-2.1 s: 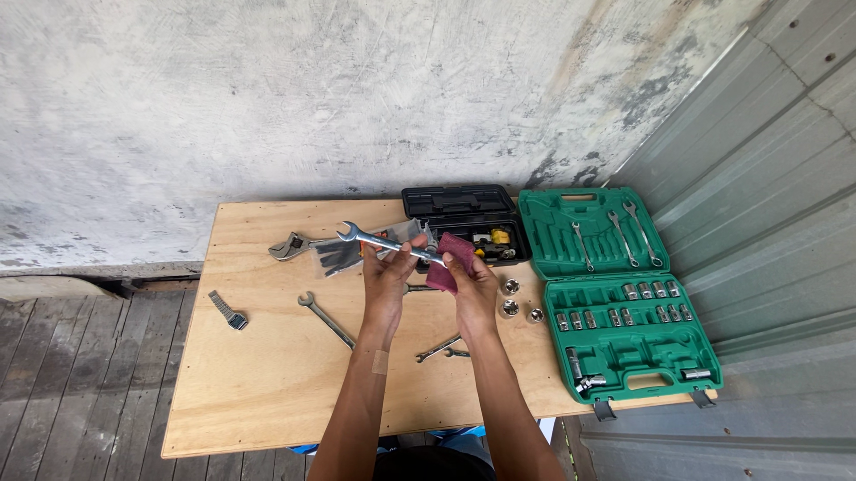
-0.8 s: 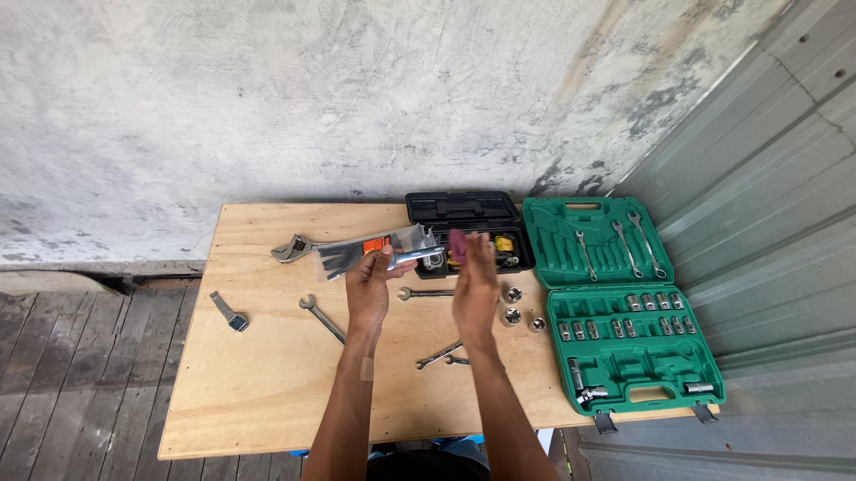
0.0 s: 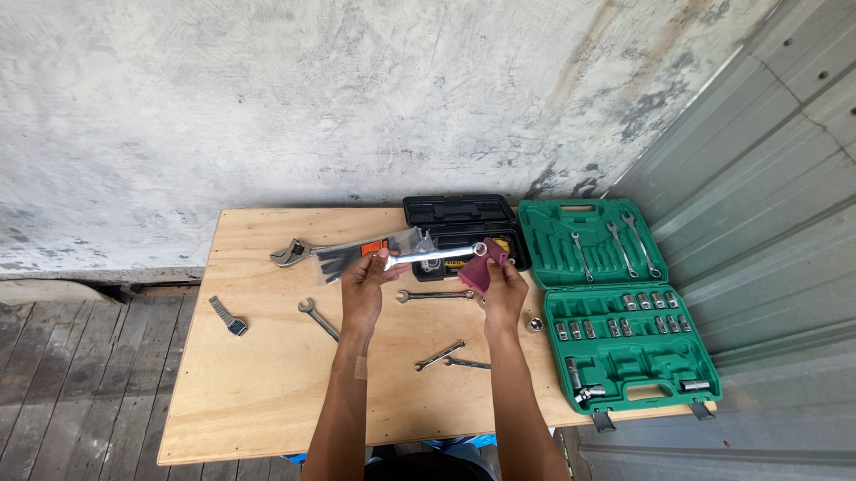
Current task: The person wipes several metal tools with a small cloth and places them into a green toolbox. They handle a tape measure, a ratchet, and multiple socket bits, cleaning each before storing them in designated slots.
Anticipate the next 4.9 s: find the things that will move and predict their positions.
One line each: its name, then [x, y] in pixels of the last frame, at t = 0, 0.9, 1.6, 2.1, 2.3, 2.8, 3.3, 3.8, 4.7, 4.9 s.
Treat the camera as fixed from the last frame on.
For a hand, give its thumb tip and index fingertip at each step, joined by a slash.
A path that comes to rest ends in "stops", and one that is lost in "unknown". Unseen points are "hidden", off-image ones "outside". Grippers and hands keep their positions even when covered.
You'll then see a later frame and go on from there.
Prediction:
silver combination wrench: [435, 255] [424, 263] [441, 253] [429, 256] [438, 261] [384, 273] [393, 281] [460, 270] [581, 260] [588, 259]
small maroon cloth: [480, 267] [467, 260] [413, 262] [443, 260] [407, 271] [442, 288] [419, 317] stops
left hand: [384, 250]/[398, 257] [369, 248]/[388, 251] [387, 249]/[403, 262] [379, 254]/[396, 263] [383, 258]/[401, 261] [333, 275]/[351, 277] [343, 282]/[363, 286] [411, 256]/[428, 266] [552, 249]/[553, 256] [562, 246]/[559, 251]
right hand: [490, 262]/[484, 258] [474, 259]/[470, 245] [421, 270]/[416, 245] [451, 269]/[448, 244] [408, 284]/[400, 261] [444, 286]/[448, 271] [449, 307]/[449, 298] [512, 274]/[505, 264] [621, 265]/[613, 260] [625, 267]/[618, 265]

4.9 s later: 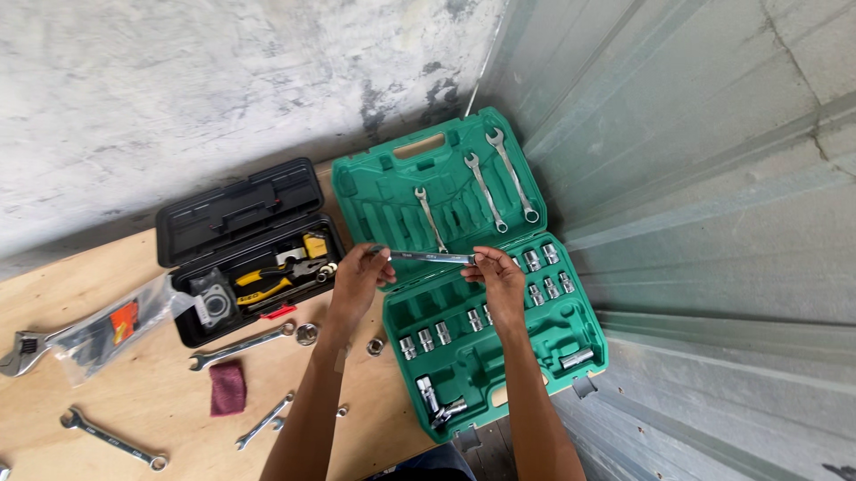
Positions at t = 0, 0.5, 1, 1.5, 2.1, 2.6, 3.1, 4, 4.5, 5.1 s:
silver combination wrench: [428, 257] [438, 224] [408, 213] [403, 220] [402, 218] [404, 220] [404, 222] [396, 236] stops
silver combination wrench: [242, 345] [242, 345] [242, 345] [242, 345] [242, 345] [242, 345] [242, 345] [242, 345] [234, 361] [178, 402]
left hand: [385, 253]/[388, 253] [417, 188]/[414, 187] [386, 188]/[385, 163] [389, 193]/[387, 174] [387, 193]/[386, 180] [392, 190]/[389, 182] [389, 190]/[387, 183] [181, 353]/[171, 355] [205, 372]/[200, 360] [136, 406]/[156, 397]
right hand: [479, 256]/[474, 249] [460, 261]/[461, 245] [421, 262]/[423, 236] [415, 266]/[417, 243] [413, 259]/[419, 247] [418, 256]/[419, 252] [420, 259]/[420, 254] [264, 354]/[259, 344] [264, 359]/[251, 350] [214, 405]/[199, 394]

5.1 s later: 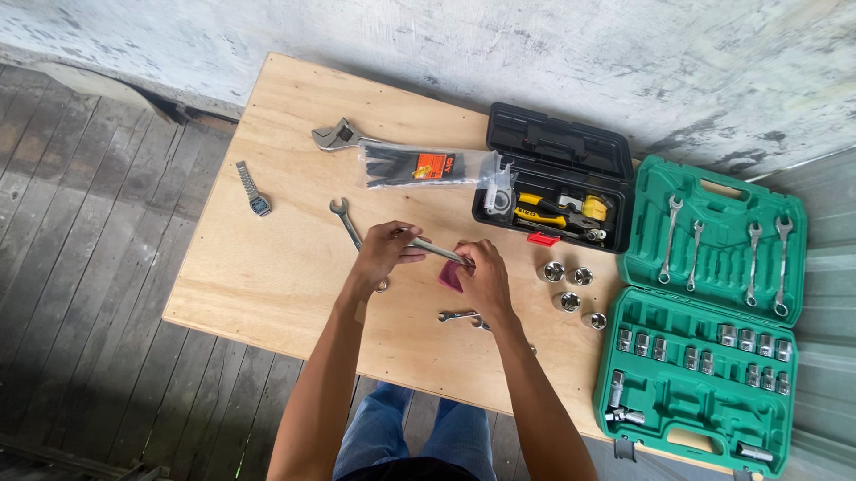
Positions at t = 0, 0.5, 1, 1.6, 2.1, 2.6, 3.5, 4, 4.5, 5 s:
silver combination wrench: [435, 249] [360, 259] [358, 251] [498, 244] [520, 252] [529, 264] [505, 277] [510, 275] [506, 279] [533, 271]
small maroon cloth: [452, 274] [457, 259] [452, 264] [430, 258] [465, 267] [479, 280] [579, 283] [562, 320] [576, 315] [480, 284]
left hand: [413, 229]/[419, 233] [304, 250]/[317, 245] [293, 247]/[319, 243] [414, 219]/[444, 227] [432, 224]/[462, 235] [449, 230]/[478, 246] [426, 242]/[460, 245] [432, 252]/[470, 252] [428, 243]/[451, 253] [460, 255]/[483, 254]
right hand: [462, 269]/[461, 253] [454, 261]/[468, 241] [455, 261]/[460, 249] [431, 270]/[433, 233] [460, 279]/[462, 242] [471, 288]/[472, 253] [577, 300]/[601, 264] [599, 287]/[582, 271] [581, 316]/[591, 277] [487, 287]/[501, 251]

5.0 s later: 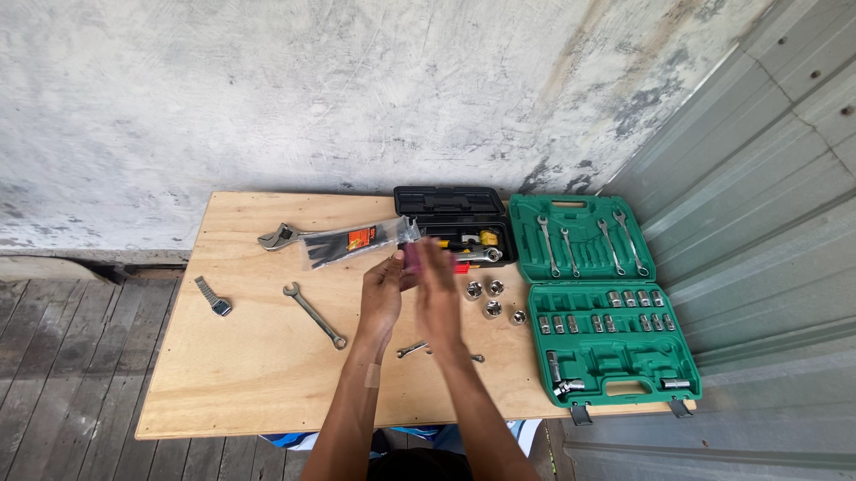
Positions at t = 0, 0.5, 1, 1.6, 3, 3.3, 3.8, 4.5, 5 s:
silver combination wrench: [451, 258] [431, 253] [421, 251] [429, 258] [432, 253] [440, 254] [426, 249] [423, 252] [423, 261]
small maroon cloth: [413, 259] [428, 252] [479, 252] [472, 274] [427, 248] [410, 253] [449, 245] [468, 272] [469, 272]
left hand: [399, 257]/[417, 259] [380, 252]/[398, 258] [363, 245]/[389, 259] [372, 246]/[398, 248] [373, 250]/[393, 256] [379, 247]/[401, 255] [373, 246]/[397, 254] [363, 245]/[388, 248] [363, 246]/[392, 256]
right hand: [420, 266]/[420, 236] [425, 263]/[418, 238] [483, 258]/[489, 233] [480, 255]/[474, 250] [428, 260]/[426, 233] [410, 266]/[401, 241] [431, 263]/[425, 238] [492, 254]/[479, 245] [477, 256]/[469, 251]

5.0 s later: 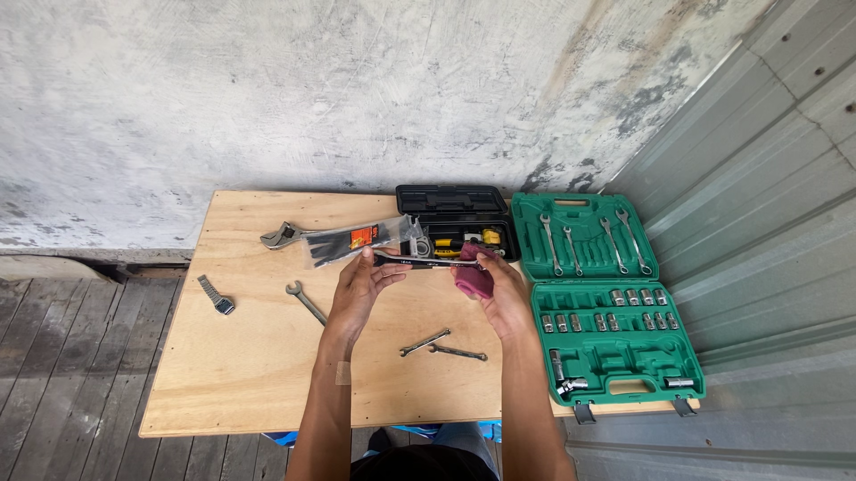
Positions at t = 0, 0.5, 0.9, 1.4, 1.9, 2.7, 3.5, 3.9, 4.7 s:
silver combination wrench: [427, 261] [430, 264] [454, 260] [416, 261] [400, 258] [377, 273] [429, 252] [506, 248] [583, 249]
small maroon cloth: [473, 271] [479, 264] [419, 262] [442, 255] [439, 252] [435, 287] [415, 309] stops
left hand: [366, 246]/[395, 255] [374, 250]/[390, 267] [395, 247]/[417, 264] [366, 245]/[386, 268] [350, 249]/[374, 263] [323, 268]/[347, 279] [352, 227]/[401, 248] [466, 228]/[474, 239] [555, 231]/[551, 242]
right hand: [481, 256]/[472, 250] [484, 263]/[482, 244] [425, 271]/[421, 243] [440, 268]/[438, 241] [443, 266]/[438, 237] [442, 279]/[442, 270] [482, 246]/[469, 249] [555, 250]/[541, 250] [620, 261]/[610, 260]

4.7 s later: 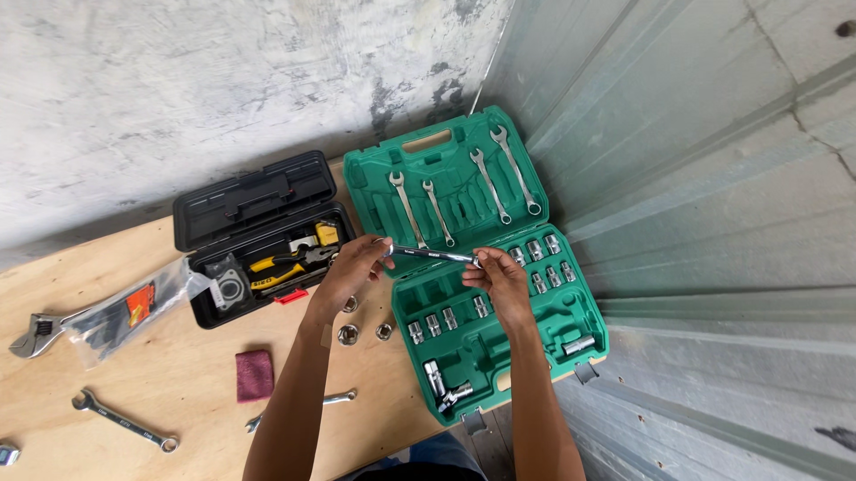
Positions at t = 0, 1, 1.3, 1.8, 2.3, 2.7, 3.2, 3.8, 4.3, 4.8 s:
silver combination wrench: [432, 254] [498, 178] [501, 176] [502, 175] [504, 173] [508, 183] stops
large chrome socket: [348, 303] [348, 303] [348, 303] [348, 303] [348, 303] [348, 303] [348, 303] [348, 303] [286, 342] [181, 415]
left hand: [387, 241]/[390, 254] [483, 151]/[476, 147] [490, 150]/[481, 141] [491, 147]/[484, 141] [491, 143]/[487, 140] [448, 158]/[451, 145] [288, 226]/[291, 217] [301, 343]/[299, 319] [282, 364]/[272, 349] [180, 425]/[172, 417]
right hand: [484, 255]/[474, 253] [510, 215]/[520, 202] [510, 215]/[520, 202] [515, 213]/[520, 201] [512, 216]/[520, 202] [513, 217]/[520, 202] [407, 265]/[406, 252] [330, 344]/[322, 327] [282, 354]/[284, 342] [256, 377]/[254, 345]

